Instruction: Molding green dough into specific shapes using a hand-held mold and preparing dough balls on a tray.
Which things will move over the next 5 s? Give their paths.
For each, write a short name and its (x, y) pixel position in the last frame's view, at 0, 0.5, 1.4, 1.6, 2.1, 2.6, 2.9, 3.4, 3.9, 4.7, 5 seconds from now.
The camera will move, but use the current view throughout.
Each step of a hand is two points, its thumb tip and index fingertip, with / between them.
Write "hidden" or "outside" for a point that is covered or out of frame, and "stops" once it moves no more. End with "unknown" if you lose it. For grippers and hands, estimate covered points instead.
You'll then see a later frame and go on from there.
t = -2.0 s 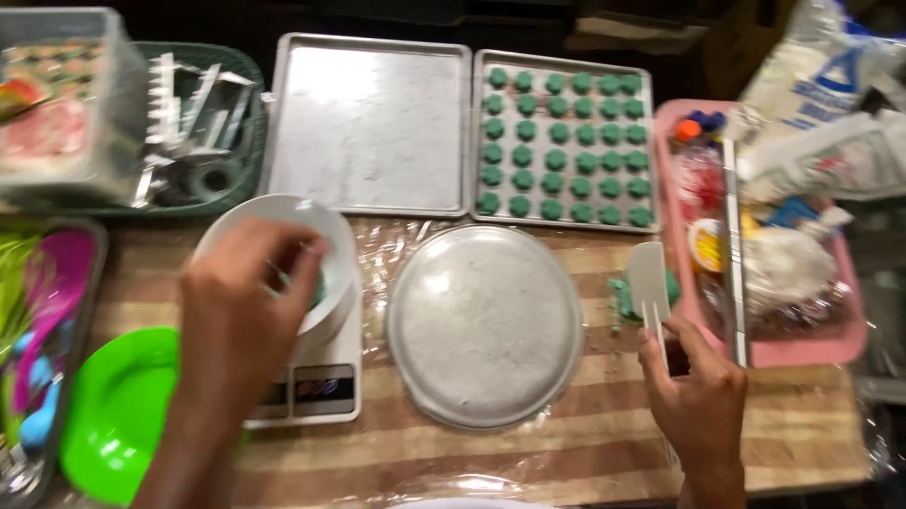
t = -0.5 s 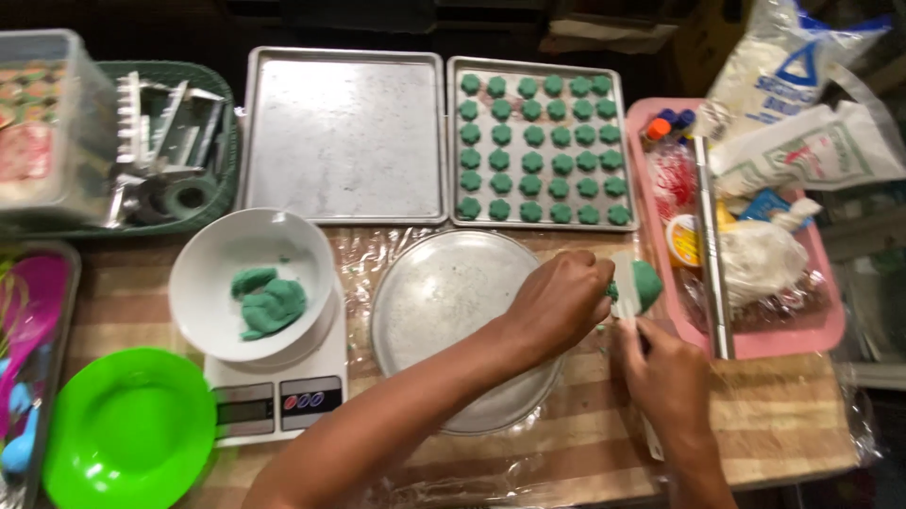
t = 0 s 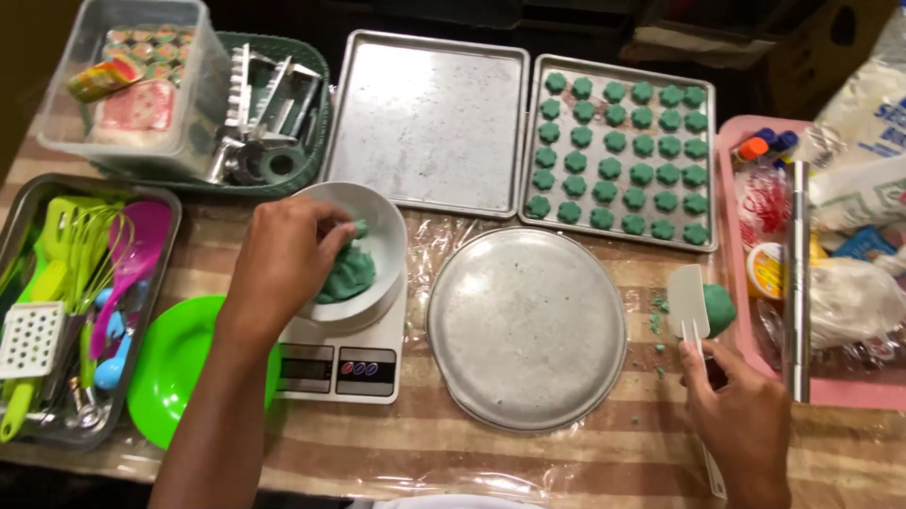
white plastic spatula: (697, 353) (674, 338) (731, 315) stops
large green dough ball: (345, 274) (345, 274) (352, 260) (356, 256) (437, 252) (585, 248) (605, 251) (612, 286) (588, 244) (533, 272) (547, 251)
left hand: (353, 229)/(353, 222) (286, 235)/(293, 225) (362, 289)/(362, 214) (367, 275)/(358, 233) (451, 284)/(452, 223) (593, 292)/(602, 215) (594, 224)/(597, 212) (627, 243)/(608, 214) (675, 303)/(631, 209) (598, 229)/(547, 275) (566, 203)/(564, 232)
right hand: (686, 348)/(687, 350) (678, 342)/(699, 310) (600, 282)/(621, 243) (579, 246)/(604, 209) (510, 311)/(524, 213) (599, 191)/(548, 203) (582, 206)/(561, 213) (601, 221)/(589, 272) (677, 183)/(536, 185) (579, 216)/(510, 211) (613, 244)/(550, 187)

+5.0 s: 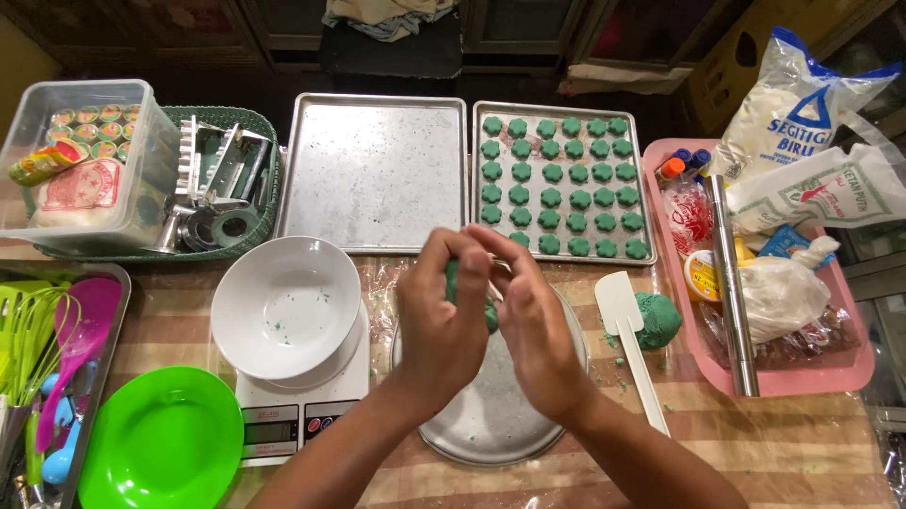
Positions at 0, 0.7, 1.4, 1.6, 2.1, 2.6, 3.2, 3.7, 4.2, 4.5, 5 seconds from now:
large green dough ball: (470, 294) (540, 309) (498, 270) (487, 260) (487, 314) (501, 265) (576, 270) (541, 271) (466, 279) (483, 312) (476, 290)
left hand: (478, 250)/(489, 273) (490, 261)/(469, 205) (577, 307)/(548, 253) (535, 264)/(534, 233) (533, 286)/(514, 317) (442, 229)/(519, 230) (501, 282)/(522, 209) (539, 314)/(523, 214) (525, 264)/(513, 259) (525, 277)/(511, 305) (472, 243)/(483, 252)
right hand: (527, 282)/(474, 232) (578, 227)/(533, 306) (592, 214)/(476, 220) (604, 224)/(495, 210) (578, 248)/(515, 223) (515, 331)/(524, 241) (540, 261)/(583, 216) (578, 248)/(544, 205) (599, 276)/(506, 202) (578, 291)/(527, 199) (527, 316)/(508, 234)

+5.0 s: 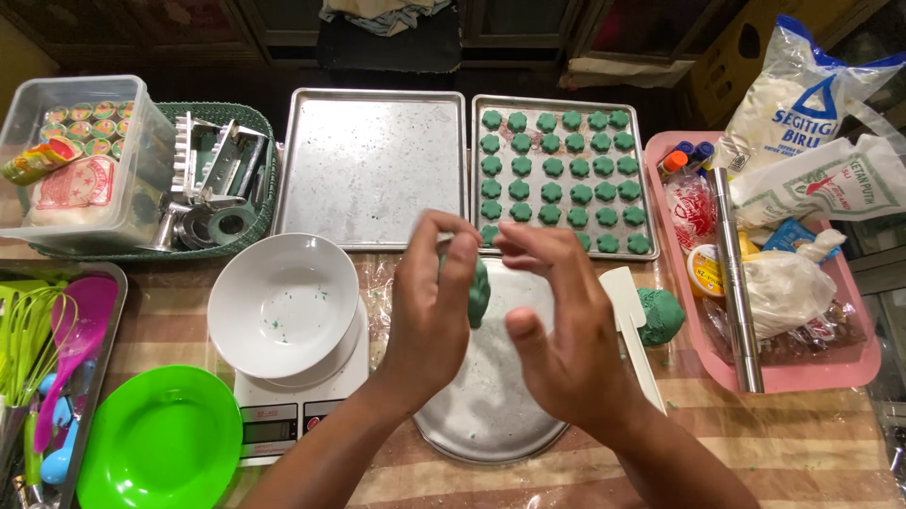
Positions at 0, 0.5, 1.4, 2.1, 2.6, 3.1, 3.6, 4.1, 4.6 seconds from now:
large green dough ball: (470, 287) (574, 282) hidden (468, 309) (487, 275) (599, 304) (533, 273) (475, 304) (470, 298)
left hand: (465, 239)/(477, 248) (459, 281)/(501, 200) (562, 333)/(528, 227) (493, 293)/(502, 290) (448, 242)/(499, 222) (521, 314)/(548, 234) (549, 337)/(525, 225) (527, 284)/(509, 271) (449, 239)/(480, 242)
right hand: (519, 314)/(502, 230) (502, 273)/(570, 212) (582, 265)/(495, 203) (550, 348)/(513, 214) (446, 375)/(488, 241) (554, 277)/(581, 243) (595, 245)/(527, 219) (572, 307)/(512, 205) (515, 343)/(520, 247)

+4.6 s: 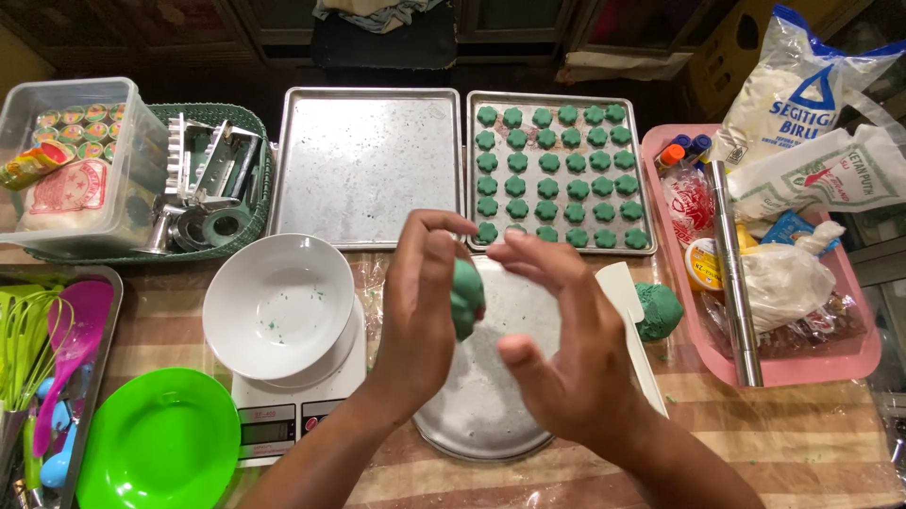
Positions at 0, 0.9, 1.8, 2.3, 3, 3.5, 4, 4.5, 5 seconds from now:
large green dough ball: (463, 297) (586, 289) (468, 329) (498, 263) (578, 306) (464, 280) (468, 334) (499, 260) (597, 303)
left hand: (440, 238)/(474, 240) (520, 343)/(527, 260) (522, 306)/(498, 310) (458, 274)/(477, 204) (533, 344)/(517, 265) (531, 295)/(509, 242) (514, 313)/(484, 328) (441, 257)/(485, 209) (513, 315)/(521, 236)
right hand: (507, 342)/(512, 245) (619, 260)/(577, 248) (549, 296)/(498, 224) (481, 325)/(502, 233) (578, 294)/(550, 261) (601, 267)/(498, 204) (553, 304)/(510, 212) (460, 332)/(495, 228) (613, 256)/(605, 239)

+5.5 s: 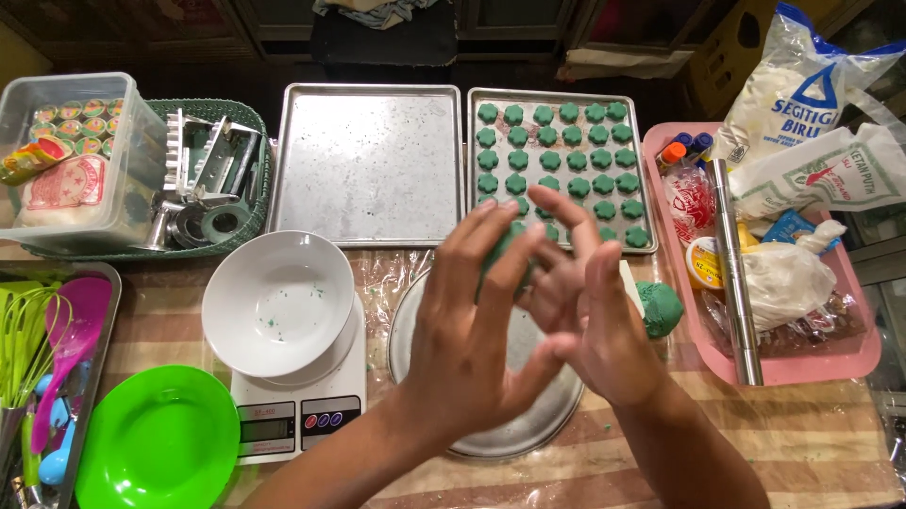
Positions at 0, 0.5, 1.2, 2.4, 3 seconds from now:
large green dough ball: (505, 257) (463, 322) (580, 272) (453, 313) (575, 293)
left hand: (576, 337)/(535, 234) (521, 303)/(496, 315) (508, 332)/(507, 201) (500, 295)/(500, 245) (493, 354)/(507, 207)
right hand: (616, 246)/(526, 187) (587, 287)/(544, 187) (523, 267)/(602, 187) (568, 290)/(550, 192) (521, 299)/(562, 222)

